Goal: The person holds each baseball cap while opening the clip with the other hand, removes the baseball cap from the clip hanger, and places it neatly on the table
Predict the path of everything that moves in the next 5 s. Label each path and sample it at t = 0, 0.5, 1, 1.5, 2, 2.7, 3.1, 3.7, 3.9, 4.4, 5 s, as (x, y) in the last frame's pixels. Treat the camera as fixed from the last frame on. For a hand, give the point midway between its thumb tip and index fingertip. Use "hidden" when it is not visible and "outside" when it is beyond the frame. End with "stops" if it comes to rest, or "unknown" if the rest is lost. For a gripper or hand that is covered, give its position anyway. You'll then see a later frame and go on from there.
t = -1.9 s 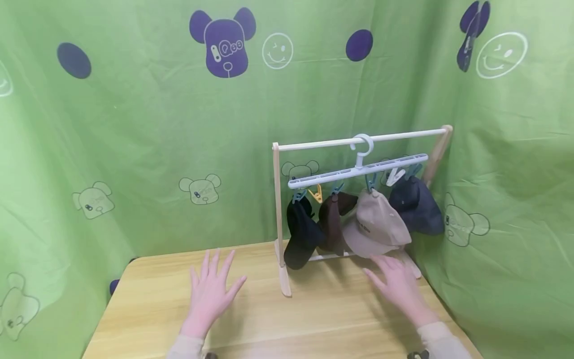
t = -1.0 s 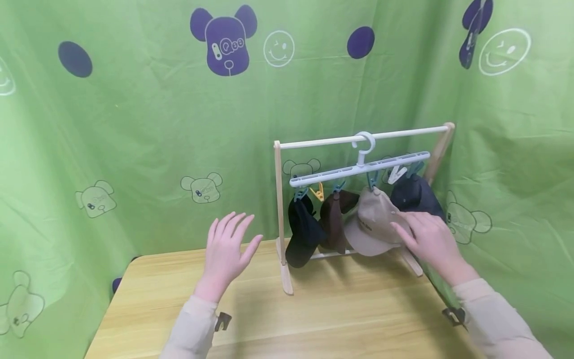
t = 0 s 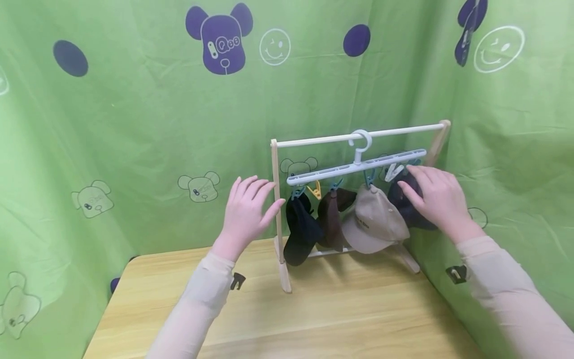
left hand: (294, 192) (308, 171) (317, 153) (327, 143) (332, 141) (334, 145) (334, 145) (334, 145) (334, 145) (327, 147) (319, 147)
right hand: (416, 175) (419, 151) (418, 137) (421, 123) (419, 124) (417, 124) (418, 126) (418, 126) (418, 126) (413, 128) (406, 129)

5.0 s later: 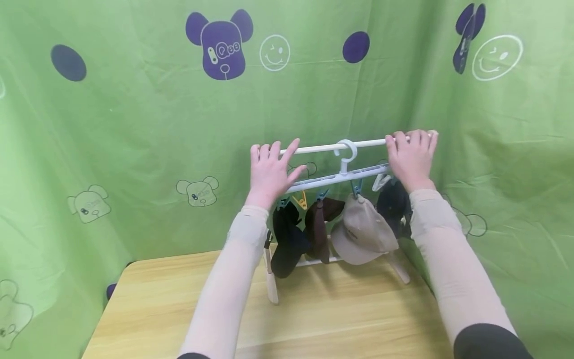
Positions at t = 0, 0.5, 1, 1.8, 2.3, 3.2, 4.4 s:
wooden drying rack: (336, 211) (330, 213) (320, 214) (302, 216) (286, 219) (268, 219) (255, 220)
light blue clip hanger: (343, 177) (337, 177) (325, 179) (307, 181) (290, 183) (269, 184) (257, 185)
black baseball cap: (289, 241) (283, 242) (272, 243) (255, 244) (240, 245) (223, 244) (211, 244)
left hand: (316, 153) (309, 154) (297, 155) (275, 157) (257, 159) (234, 159) (219, 158)
right hand: (404, 136) (398, 138) (388, 140) (367, 141) (349, 142) (328, 144) (315, 145)

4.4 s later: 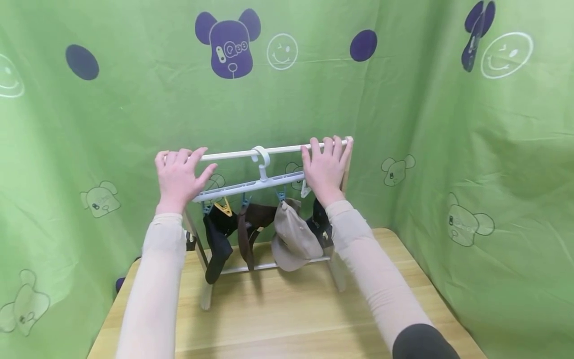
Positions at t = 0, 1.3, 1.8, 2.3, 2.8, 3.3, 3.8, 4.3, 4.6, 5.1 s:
left hand: (226, 157) (222, 169) (223, 192) (216, 217) (216, 232) (224, 237) (228, 233) (232, 230) (235, 234) (235, 241)
right hand: (321, 143) (321, 154) (321, 176) (307, 201) (291, 214) (278, 218) (269, 219) (264, 221) (262, 223) (252, 227)

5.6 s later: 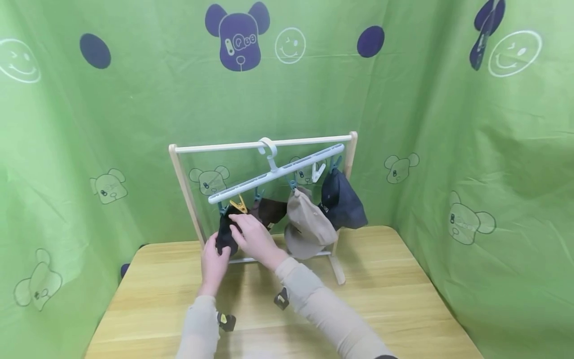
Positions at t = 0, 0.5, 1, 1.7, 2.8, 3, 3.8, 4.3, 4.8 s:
black baseball cap: (227, 235) (226, 241) (227, 245) (227, 248) (229, 249) (229, 250) (228, 254) stops
left hand: (238, 238) (238, 243) (234, 245) (234, 251) (232, 254) (229, 255) (223, 256) (223, 258) (222, 261)
right hand: (246, 220) (244, 214) (237, 215) (233, 220) (236, 218) stops

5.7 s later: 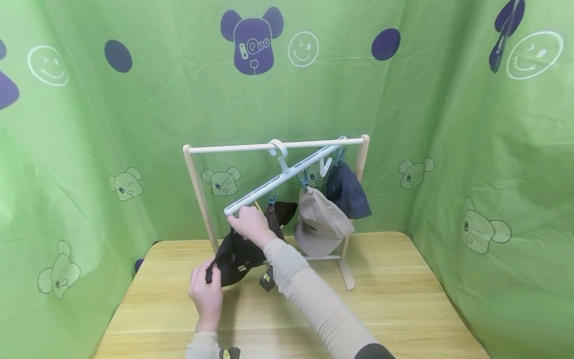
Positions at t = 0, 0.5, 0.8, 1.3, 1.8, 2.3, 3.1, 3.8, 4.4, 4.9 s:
black baseball cap: (235, 258) (233, 259) (228, 261) (223, 260) (212, 260) (203, 265) (192, 272) (193, 275) (192, 288) (178, 293)
left hand: (228, 261) (227, 263) (220, 267) (214, 267) (203, 269) (192, 275) (183, 282) (185, 289) (194, 296) (187, 303)

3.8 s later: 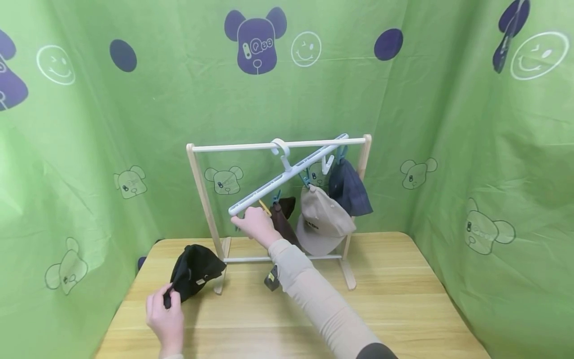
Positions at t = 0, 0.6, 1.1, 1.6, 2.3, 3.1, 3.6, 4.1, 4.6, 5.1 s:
black baseball cap: (195, 272) (194, 286) (181, 291) (170, 296) (165, 297) stops
left hand: (187, 286) (196, 293) (189, 300) (185, 308) (180, 310) (182, 310) (182, 310) (187, 307) (190, 300) (192, 294)

